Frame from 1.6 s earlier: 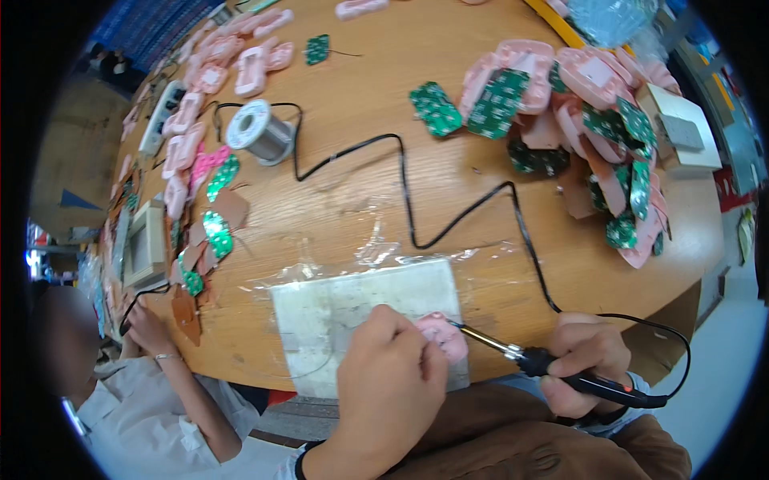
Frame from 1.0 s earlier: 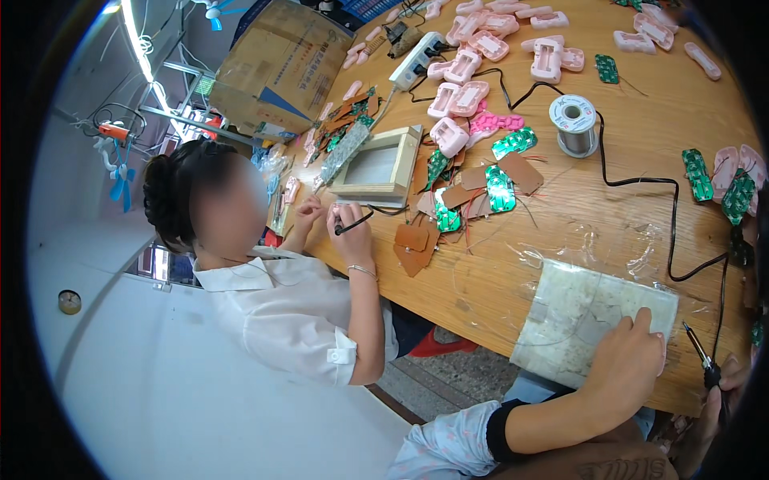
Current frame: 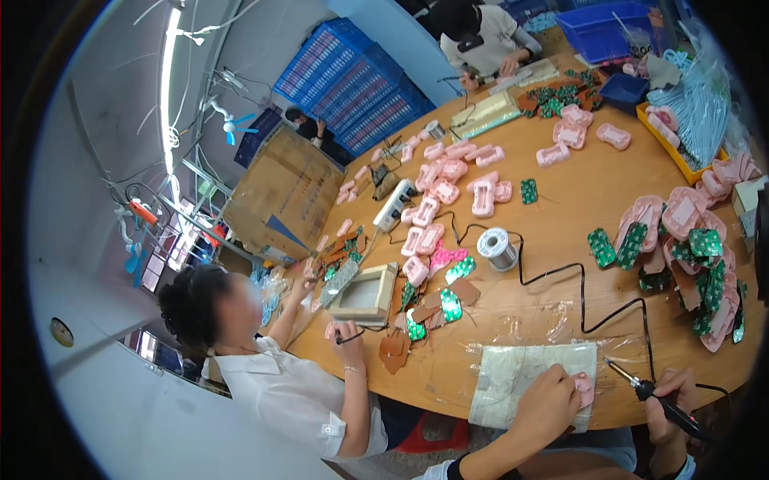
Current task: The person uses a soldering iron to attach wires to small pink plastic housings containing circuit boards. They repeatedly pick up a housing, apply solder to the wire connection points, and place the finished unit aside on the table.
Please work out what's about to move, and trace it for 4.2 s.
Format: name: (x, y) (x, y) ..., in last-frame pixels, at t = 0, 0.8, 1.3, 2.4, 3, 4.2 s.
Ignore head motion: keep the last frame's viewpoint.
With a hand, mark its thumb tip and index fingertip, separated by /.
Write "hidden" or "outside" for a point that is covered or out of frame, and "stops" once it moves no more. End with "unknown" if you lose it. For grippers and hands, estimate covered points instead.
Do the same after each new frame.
black soldering iron: (650, 392) (659, 399) (704, 399) (729, 343) (727, 353) (663, 338)
pink plastic housing with wired board: (579, 391) (564, 396) (584, 337) (683, 216) stops
pink plastic housing: (483, 196) (483, 196) (483, 196) (484, 201) (572, 356) (555, 390)
left hand: (577, 393)/(568, 393) (557, 406)/(551, 387) (588, 327)/(575, 318) (480, 214)/(463, 205) (542, 371)/(554, 356) (554, 376)/(557, 364)
right hand: (651, 400)/(664, 391) (654, 409)/(670, 395) (689, 423)/(712, 402) (727, 351)/(735, 340) (727, 367)/(739, 348) (648, 370)/(654, 329)

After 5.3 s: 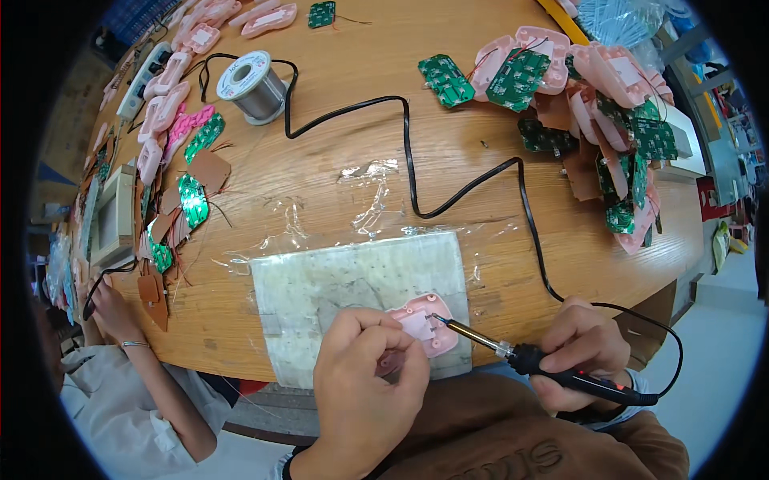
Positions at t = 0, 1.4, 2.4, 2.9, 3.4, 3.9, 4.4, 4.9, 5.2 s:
black soldering iron: (537, 362) (538, 366) (565, 310) (584, 300) (566, 279) (543, 258) (566, 289) (525, 323) (522, 338)
pink plastic housing: (419, 328) (418, 326) (404, 339) stops
green circuit board with wires: (192, 200) (192, 200) (213, 198) (128, 195) (180, 234) (291, 280) (357, 335) hidden hidden
green circuit board with wires: hidden hidden hidden (179, 196) (194, 219) (210, 243) stops
thin strand of solder wire: (390, 334) (404, 341) (330, 310) stops
left hand: (415, 346)/(406, 343) (422, 354)/(412, 352) (215, 213)/(191, 201) (133, 200)/(133, 204) (187, 282)/(203, 287) (320, 331)/(313, 336) (349, 357)/(298, 318) (449, 401)/(443, 360) (450, 386)/(458, 374)
right hand: (526, 382)/(547, 364) (527, 385)/(548, 365) (565, 327)/(587, 304) (628, 382)/(580, 284) (475, 383)/(535, 304) (456, 336)/(518, 279) (483, 348)/(517, 326) (460, 390)/(477, 366) (465, 397)/(469, 382)

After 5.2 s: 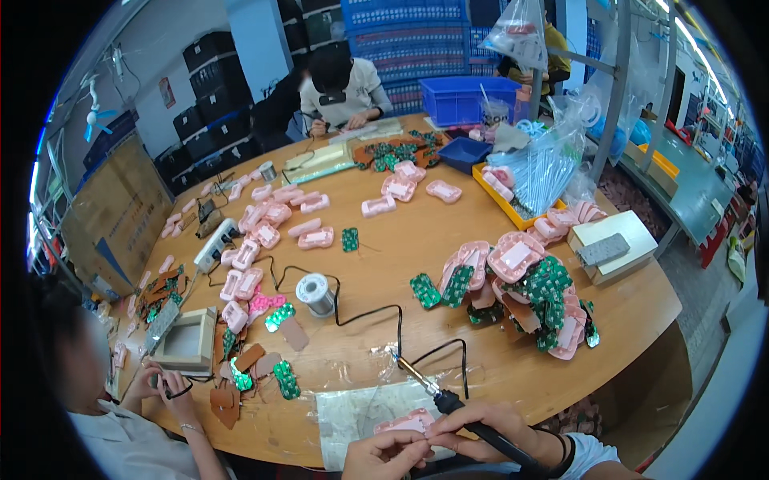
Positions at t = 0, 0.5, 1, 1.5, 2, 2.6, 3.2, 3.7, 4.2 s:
black soldering iron: (455, 409) (509, 418) (493, 440) (498, 433) (497, 432) (483, 434) (502, 426) (521, 424) (573, 398)
pink plastic housing: (405, 428) (413, 426) (416, 427) (417, 427) (417, 428) (417, 430) (417, 430) (414, 430) (407, 408)
green circuit board with wires: hidden hidden hidden hidden hidden hidden hidden (423, 451) (449, 430)
left hand: (424, 437)/(430, 435) (416, 444)/(410, 442) (419, 441)/(414, 437) (419, 438)/(414, 435) (417, 436)/(412, 435) (413, 432)/(409, 431) (416, 433)/(410, 431) (414, 434)/(407, 429) (427, 430)/(409, 387)
right hand: (432, 442)/(430, 430) (503, 443)/(519, 409) (488, 453)/(495, 436) (495, 445)/(505, 429) (492, 444)/(504, 428) (480, 445)/(486, 432) (498, 438)/(508, 423) (517, 436)/(533, 418) (569, 411)/(589, 392)

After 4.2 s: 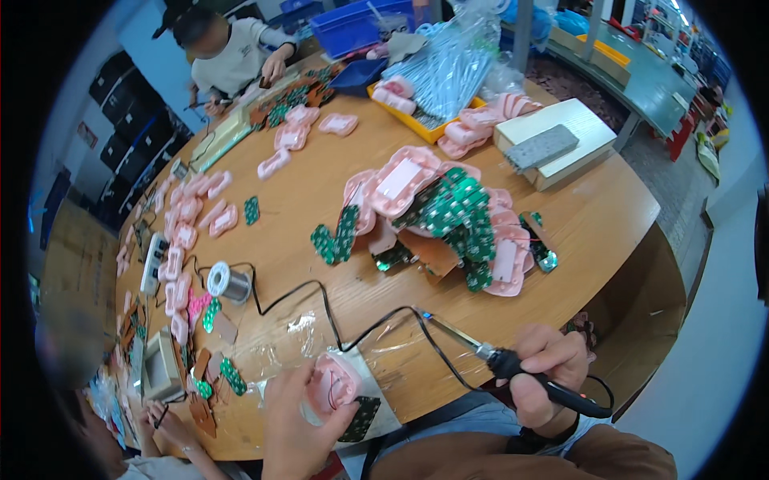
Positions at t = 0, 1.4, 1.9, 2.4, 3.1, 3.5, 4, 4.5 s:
black soldering iron: (513, 368) (569, 254) (525, 293) (520, 262) (483, 348) (468, 381) (429, 412) (424, 416)
pink plastic housing: (332, 386) (508, 218) stops
pink plastic housing: (223, 221) (223, 221) (223, 221) (230, 222) (348, 401) (340, 401) (359, 400) (358, 400)
thin strand of solder wire: (296, 397) (296, 397) (296, 397) (296, 397) hidden hidden (346, 406) (345, 400)
left hand: (355, 410)/(319, 367) (179, 302)/(178, 305) (207, 273)/(203, 269) (226, 229)/(231, 217) (357, 389)/(322, 353) (324, 393)/(320, 391) (366, 414)/(358, 413) (365, 412)/(357, 411)
right hand: (511, 385)/(535, 360) (583, 265)/(583, 254) (537, 300)/(547, 282) (526, 263)/(537, 257) (485, 368)/(510, 336) (468, 396)/(482, 373) (428, 426)/(429, 414) (426, 428)/(422, 418)

